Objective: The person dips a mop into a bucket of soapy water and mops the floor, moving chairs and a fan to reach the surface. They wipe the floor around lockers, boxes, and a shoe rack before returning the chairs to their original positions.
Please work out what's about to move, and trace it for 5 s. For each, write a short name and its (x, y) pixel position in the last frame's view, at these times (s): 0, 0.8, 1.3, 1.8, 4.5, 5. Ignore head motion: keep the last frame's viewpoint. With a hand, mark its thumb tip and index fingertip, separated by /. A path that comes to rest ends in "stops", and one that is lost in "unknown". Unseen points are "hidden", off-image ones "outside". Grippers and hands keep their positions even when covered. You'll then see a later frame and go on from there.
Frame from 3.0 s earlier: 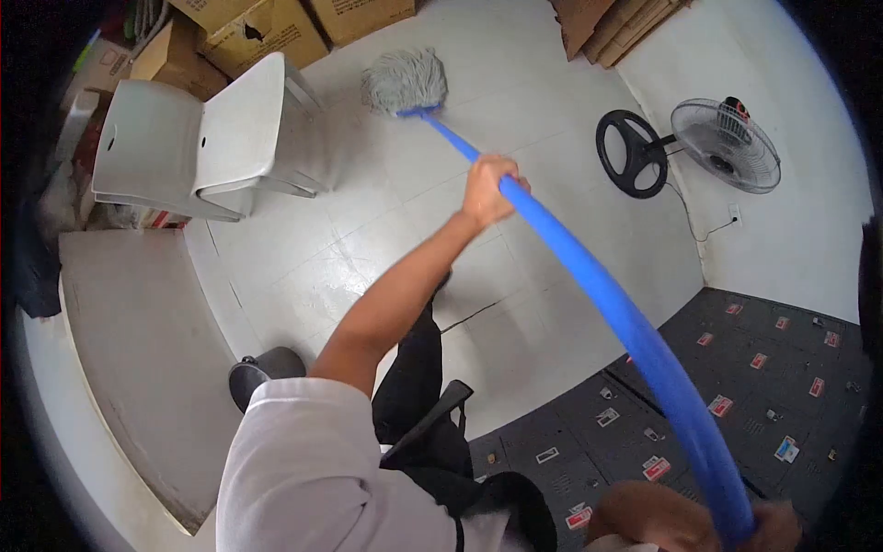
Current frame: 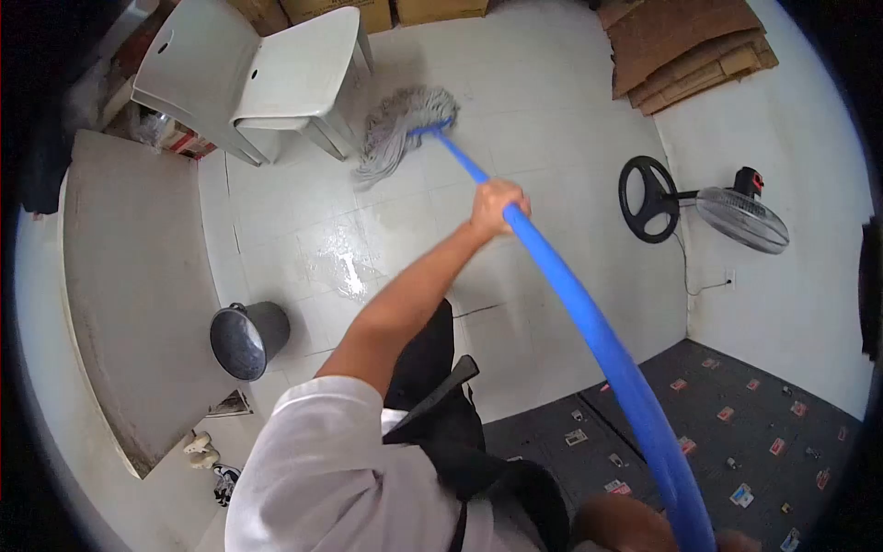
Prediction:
string mop with blue handle: hidden (465, 184) (451, 203) (439, 219) (333, 377) (333, 385)
stack of white plastic chairs: (246, 83) (246, 83) (246, 83) (246, 83) (247, 75) (263, 76)

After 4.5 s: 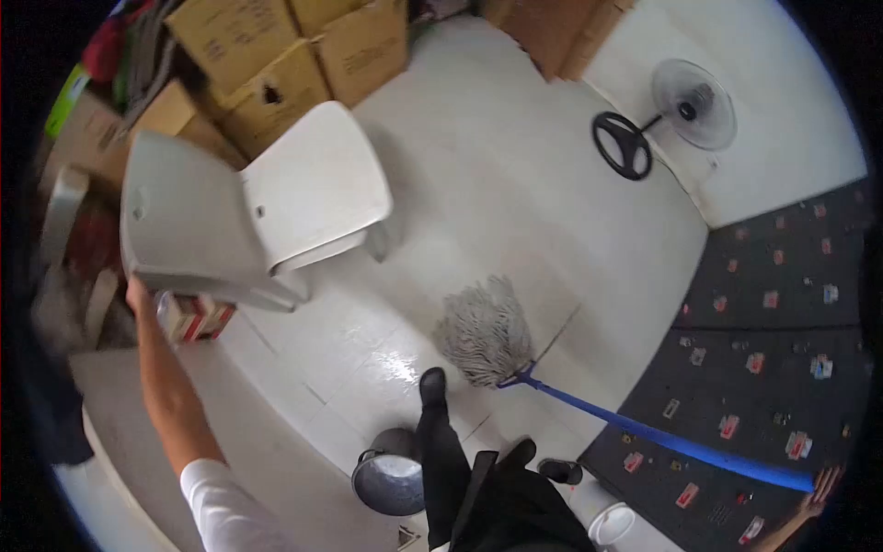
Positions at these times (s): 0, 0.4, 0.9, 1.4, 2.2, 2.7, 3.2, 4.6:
string mop with blue handle: (607, 417) (648, 404) (678, 428) (694, 439) (681, 489) (643, 498) (590, 504) hidden
stack of white plastic chairs: (248, 218) (283, 207) (403, 154) (418, 160) (590, 235) (615, 246) stops
left hand: (136, 263)/(146, 265) (193, 264)/(202, 269) (548, 175)/(524, 159) (533, 129)/(506, 119) (723, 283)/(715, 269) unknown

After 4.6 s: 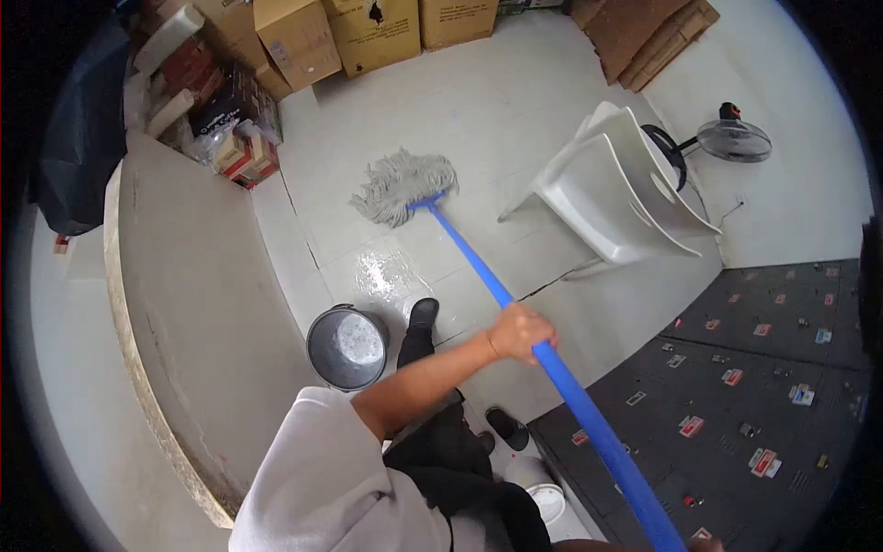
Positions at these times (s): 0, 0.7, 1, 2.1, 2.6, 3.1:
string mop with blue handle: hidden (367, 71) (374, 103) (316, 125) (311, 189) (264, 179)

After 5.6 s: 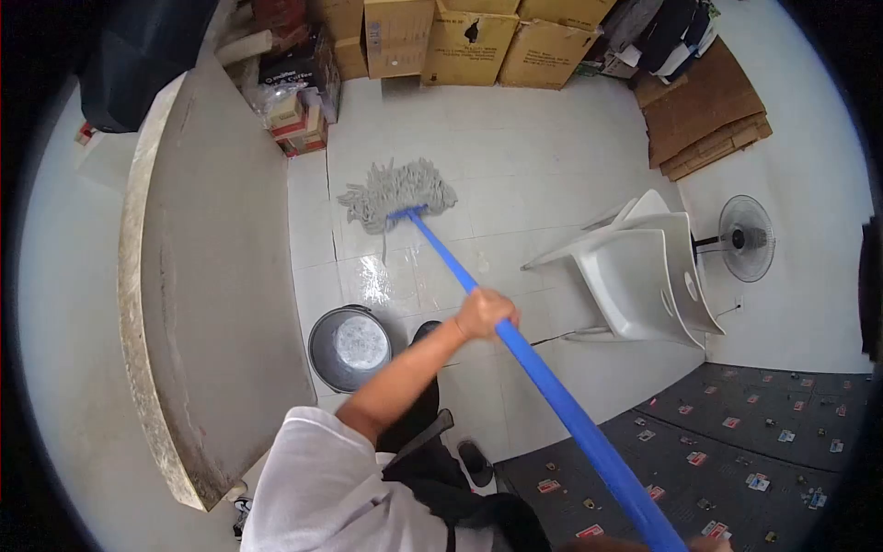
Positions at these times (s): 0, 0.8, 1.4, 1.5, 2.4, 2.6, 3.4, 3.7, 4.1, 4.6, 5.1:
string mop with blue handle: (466, 282) (481, 204) (572, 300) (560, 244) (386, 371) (329, 331) (332, 440) (320, 446) (330, 299) (402, 500) (483, 325)
left hand: (519, 318)/(508, 316) (497, 262)/(486, 243) (577, 336)/(564, 336) (561, 279)/(551, 279) (471, 361)/(456, 373) (409, 320)/(396, 329) (409, 390)/(396, 395) (403, 407)/(390, 415) (355, 269)/(342, 263) (473, 477)/(451, 477) (482, 336)/(479, 332)

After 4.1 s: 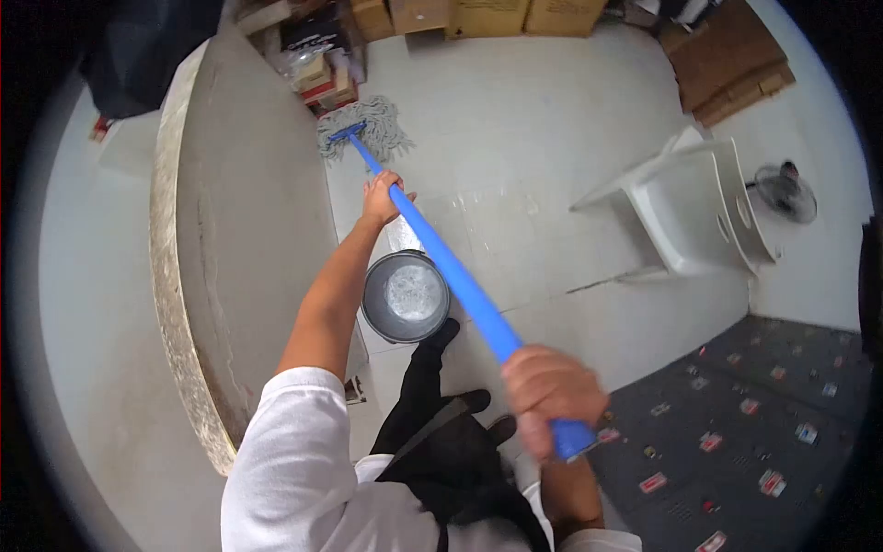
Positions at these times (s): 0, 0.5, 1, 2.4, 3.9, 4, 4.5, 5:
string mop with blue handle: (403, 204) (512, 417) (575, 215) (591, 453) (636, 438) (625, 417) outside outside
left hand: (415, 196)/(401, 191) (564, 403)/(541, 404) (556, 254)/(553, 249) (540, 429)/(543, 422) (608, 384)/(617, 379) (604, 367)/(623, 362) (469, 551)/(474, 543) outside

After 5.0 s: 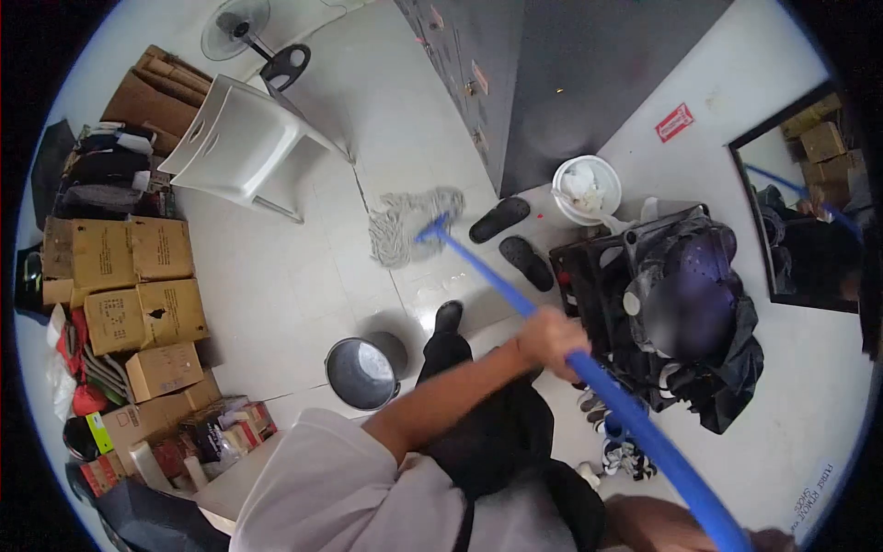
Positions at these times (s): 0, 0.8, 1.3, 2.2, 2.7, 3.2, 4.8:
string mop with blue handle: (513, 297) (483, 272) (475, 255) (461, 228) (412, 145) (370, 79) (381, 169)
left hand: (572, 336)/(568, 327) (515, 293)/(504, 276) unknown

